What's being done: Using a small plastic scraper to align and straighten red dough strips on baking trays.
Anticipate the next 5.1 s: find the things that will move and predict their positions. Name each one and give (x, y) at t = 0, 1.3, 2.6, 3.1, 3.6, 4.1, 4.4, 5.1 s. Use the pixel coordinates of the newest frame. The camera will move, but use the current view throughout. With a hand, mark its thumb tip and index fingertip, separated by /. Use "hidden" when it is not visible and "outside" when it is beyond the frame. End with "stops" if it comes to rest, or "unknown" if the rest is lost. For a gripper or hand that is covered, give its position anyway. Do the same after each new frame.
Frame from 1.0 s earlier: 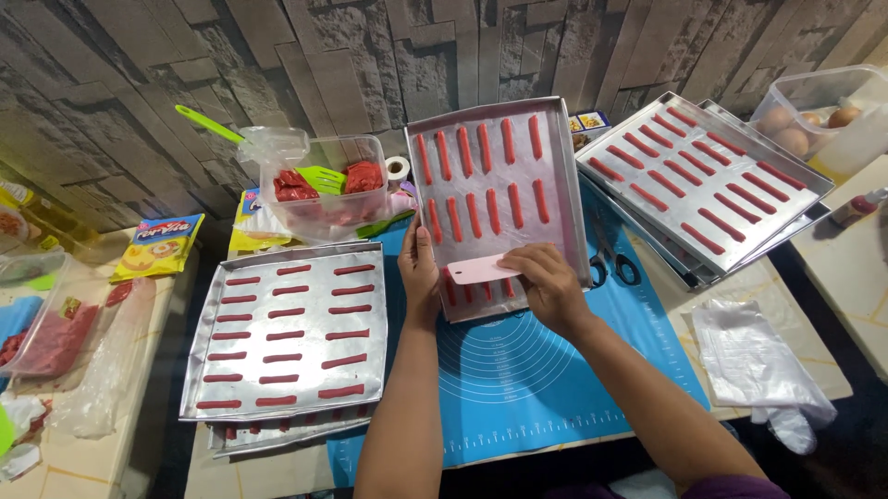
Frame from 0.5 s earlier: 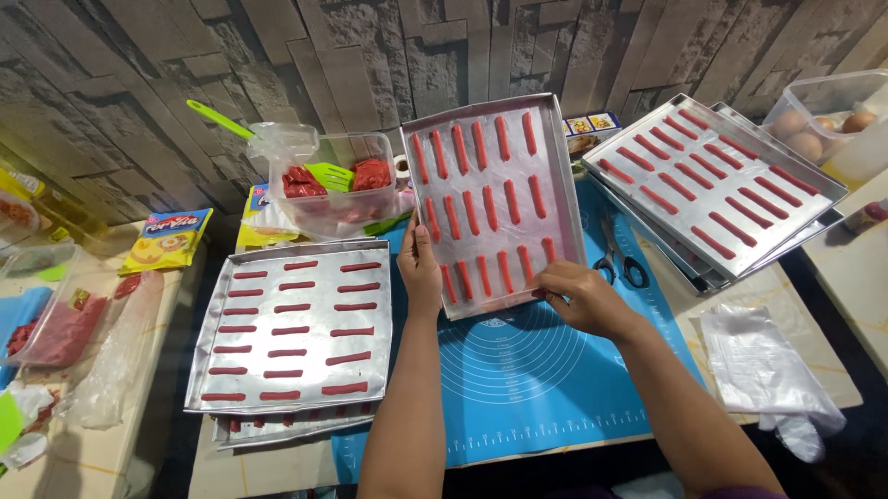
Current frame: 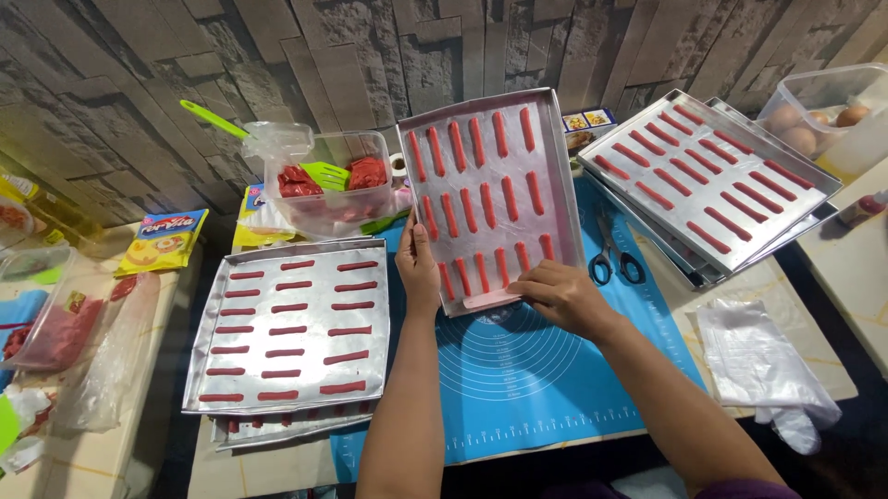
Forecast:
pink plastic scraper: (498, 297) (482, 303) (517, 277) (532, 289) (531, 289) (538, 248) (528, 246) (518, 250)
right hand: (517, 297)/(509, 293) (506, 307)/(495, 304) (540, 279)/(533, 274) (550, 281)/(542, 281) (554, 282)/(539, 284) (545, 264)/(551, 260) (517, 264)/(537, 266) (506, 265)/(527, 273)

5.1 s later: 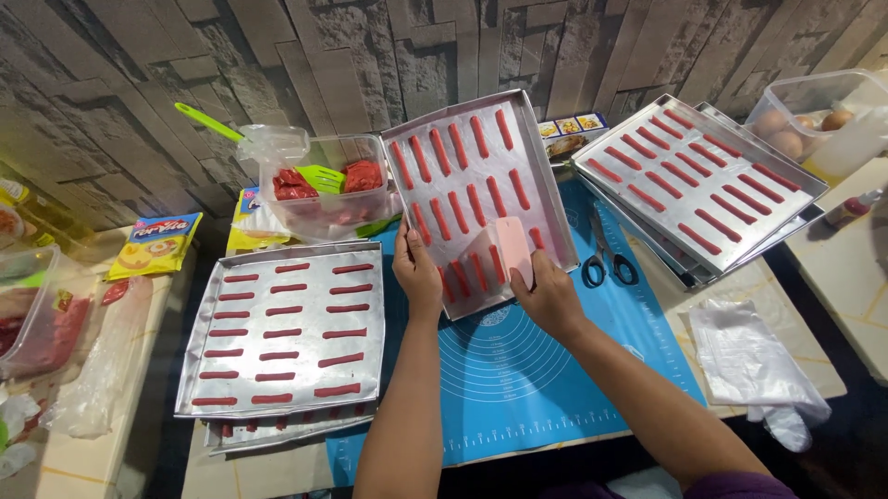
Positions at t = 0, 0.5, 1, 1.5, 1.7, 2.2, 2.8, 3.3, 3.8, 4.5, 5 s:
metal baking tray with red dough strips: (476, 202) (477, 202) (476, 203) (476, 202) (477, 202) (480, 207) (496, 213) (502, 213) (504, 213) (510, 217) (526, 223)
pink plastic scraper: (512, 252) (503, 261) (504, 259) (507, 255) (511, 254) (555, 212) (530, 237) (527, 228) (529, 228) (548, 217) (547, 212)
left hand: (410, 235)/(405, 216) (410, 233)/(406, 215) (409, 232)/(403, 216) (410, 233)/(404, 215) (410, 235)/(404, 215) (413, 231)/(410, 214) (423, 230)/(420, 213) (425, 232)/(419, 215) (425, 233)/(420, 217) (427, 234)/(423, 217) (440, 240)/(440, 216)
right hand: (501, 267)/(522, 275) (492, 276)/(512, 285) (493, 274)/(511, 281) (498, 274)/(516, 280) (503, 271)/(519, 275) (554, 230)/(566, 236) (559, 237)/(532, 235) (567, 237)/(537, 224) (572, 234)/(540, 223) (574, 221)/(555, 215) (576, 212)/(565, 212)

